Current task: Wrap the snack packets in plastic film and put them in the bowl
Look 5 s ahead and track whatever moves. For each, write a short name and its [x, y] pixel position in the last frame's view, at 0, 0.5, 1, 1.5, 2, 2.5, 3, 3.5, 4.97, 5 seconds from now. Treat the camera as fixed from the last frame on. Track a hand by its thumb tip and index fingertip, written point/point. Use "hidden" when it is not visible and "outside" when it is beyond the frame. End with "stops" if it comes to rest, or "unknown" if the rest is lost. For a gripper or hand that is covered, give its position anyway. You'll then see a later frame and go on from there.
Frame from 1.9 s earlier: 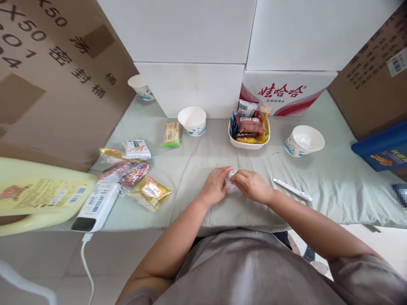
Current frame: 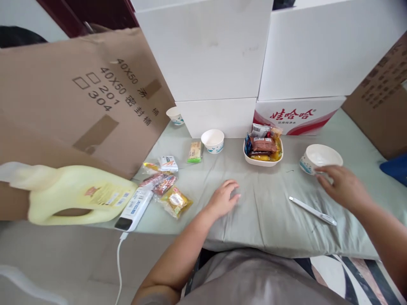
clear plastic film sheet: hidden hidden [253, 207] [252, 205] [260, 208] [225, 191] [237, 191] [246, 194] [245, 212] [245, 212]
white utility knife: [313, 211] [302, 206] [302, 204] [262, 208] [330, 210] [334, 213] stops
green-edged cracker packet: [195, 151] [196, 150] [253, 206] [253, 205] [259, 208] [246, 190] [249, 193] [248, 193] [244, 210] [245, 210]
left hand: [235, 192]/[237, 185] [204, 161]/[200, 151] [243, 188]/[242, 189] [244, 194]/[247, 192] [254, 200]/[255, 196] [213, 193]/[210, 191] [240, 209]/[244, 211] [235, 196]/[237, 185] [236, 198]/[239, 193] [235, 197]/[239, 192]
right hand: [315, 175]/[312, 171] [302, 209]/[299, 201] [302, 208]/[299, 200] [261, 215]/[256, 206] [290, 212]/[291, 198] [303, 201]/[297, 199] [272, 203]/[265, 201] [263, 201]/[261, 195] [249, 219]/[247, 201] [249, 219]/[248, 202]

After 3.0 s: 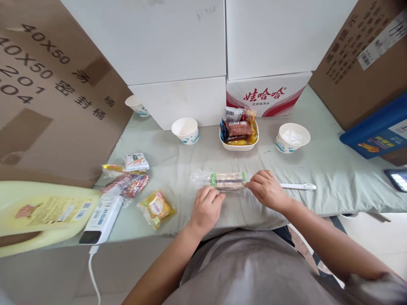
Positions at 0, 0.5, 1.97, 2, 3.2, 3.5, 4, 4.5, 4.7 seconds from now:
clear plastic film sheet: [216, 180] [226, 181] [227, 199] [227, 199] [227, 199] [227, 198] [233, 202] [226, 192] [231, 189]
green-edged cracker packet: [228, 180] [227, 180] [225, 197] [226, 197] [238, 122] stops
left hand: [221, 197]/[225, 198] [215, 186]/[215, 174] [216, 187]/[219, 182] [215, 186]/[219, 181] [220, 189]/[222, 183] [215, 189]/[212, 178] [213, 229]/[220, 212] [212, 189]/[211, 174] [222, 195]/[226, 186]
right hand: [251, 186]/[245, 185] [242, 185]/[240, 180] [231, 205]/[229, 188] [232, 205]/[229, 188] [242, 133]/[243, 123] [235, 203]/[231, 183] [260, 232]/[250, 201] [240, 197]/[237, 185] [241, 203]/[239, 172]

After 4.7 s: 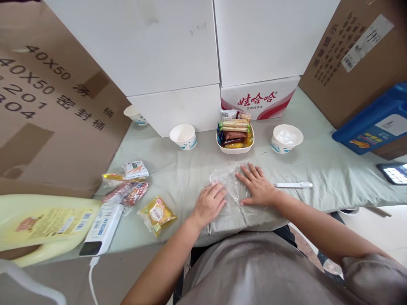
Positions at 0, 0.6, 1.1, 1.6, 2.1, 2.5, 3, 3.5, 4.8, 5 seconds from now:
clear plastic film sheet: [230, 191] [230, 190] [232, 209] [228, 197] [224, 194] [233, 192] [227, 195] [227, 189] [233, 198] [237, 202]
left hand: [222, 198]/[225, 189] [214, 227]/[216, 214] [209, 217]/[213, 221] [201, 191]/[203, 191] [194, 182]/[192, 180] [237, 207]/[238, 188] [215, 210]/[210, 186] [193, 208]/[197, 209] [234, 206]/[231, 193] [237, 212]/[237, 199]
right hand: [240, 205]/[237, 174] [262, 227]/[251, 201] [265, 205]/[262, 208] [256, 184]/[255, 183] [254, 178]/[256, 180] [260, 174]/[260, 171] [246, 206]/[243, 183] [264, 196]/[259, 196] [260, 224]/[253, 220] [259, 229]/[251, 233]

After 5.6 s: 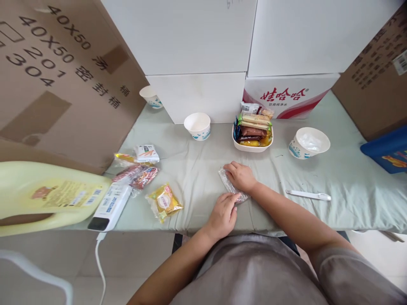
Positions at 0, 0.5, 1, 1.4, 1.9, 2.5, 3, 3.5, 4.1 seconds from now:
white paper cup with blue print: [309, 143] [309, 143] [309, 143] [309, 143] [309, 143] [309, 143] [339, 152] [337, 90] hidden
left hand: [234, 208]/[242, 194] [228, 185]/[230, 185] [233, 187]/[237, 181] [227, 187]/[233, 171] [228, 182]/[230, 179] stops
right hand: [227, 172]/[224, 168] [235, 165]/[234, 160] [246, 203]/[241, 200] [238, 178]/[235, 178] [237, 176]/[233, 171] [305, 136]/[302, 136] [331, 160]/[331, 162] [321, 120]/[325, 105] [259, 151]/[260, 146]

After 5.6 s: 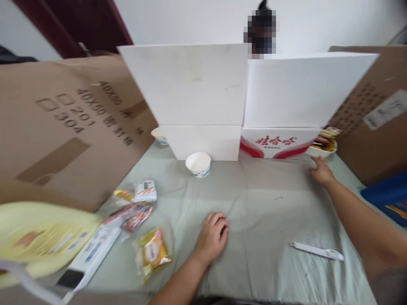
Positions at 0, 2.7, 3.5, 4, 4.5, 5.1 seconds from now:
clear round plastic bowl: hidden [165, 142] [157, 167] [156, 170] [205, 198] [212, 212]
bunch of film-wrapped snack packets: hidden [157, 134] [151, 161] [146, 166] [194, 196] [207, 212]
film-wrapped green-edged cracker packet: hidden [161, 126] [152, 152] [151, 156] [198, 183] [208, 194]
left hand: [224, 229]/[228, 229] [160, 149]/[159, 146] [144, 178]/[143, 177] [155, 178]/[161, 179] [211, 218]/[209, 218] [198, 195]/[194, 183]
right hand: [308, 168]/[309, 159] [232, 205]/[232, 193] [231, 202]/[231, 192] [231, 202]/[232, 192] [230, 191]/[229, 192] [226, 204]/[226, 210]

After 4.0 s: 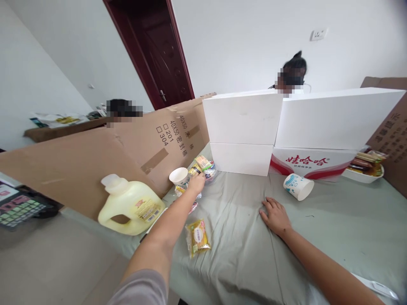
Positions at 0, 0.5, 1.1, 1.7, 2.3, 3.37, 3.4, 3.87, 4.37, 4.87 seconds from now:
white paper cup with blue print: [298, 187] [298, 187] [298, 187] [298, 187] [298, 187] [300, 185] [300, 185] [313, 193] stops
white utility knife: [376, 288] [376, 288] [376, 288] [376, 288] [376, 288] [376, 288] [376, 288] [376, 288] [358, 271] [337, 254]
clear round plastic bowl: [204, 174] [241, 199] [247, 212] [231, 213] [226, 180] [262, 181] stops
bunch of film-wrapped snack packets: [200, 169] [233, 195] [243, 211] [226, 212] [206, 204] [219, 205] stops
film-wrapped green-edged cracker packet: [203, 163] [237, 186] [244, 197] [228, 193] [207, 192] [208, 193] [208, 193] [210, 194] [244, 216] [285, 244]
left hand: [204, 179]/[206, 181] [246, 216]/[244, 217] [237, 196]/[233, 187] [231, 202]/[218, 183] [213, 200]/[198, 184] [257, 247]/[257, 232] [260, 250]/[260, 235] [225, 207]/[222, 196] unknown
right hand: [262, 210]/[263, 202] [262, 199]/[261, 200] [259, 208]/[258, 214] [237, 197]/[243, 202] [223, 184]/[225, 185] [293, 189]/[297, 191] [294, 189]/[296, 191] [320, 202]/[318, 192] [367, 289]/[354, 271] [349, 273]/[334, 258]

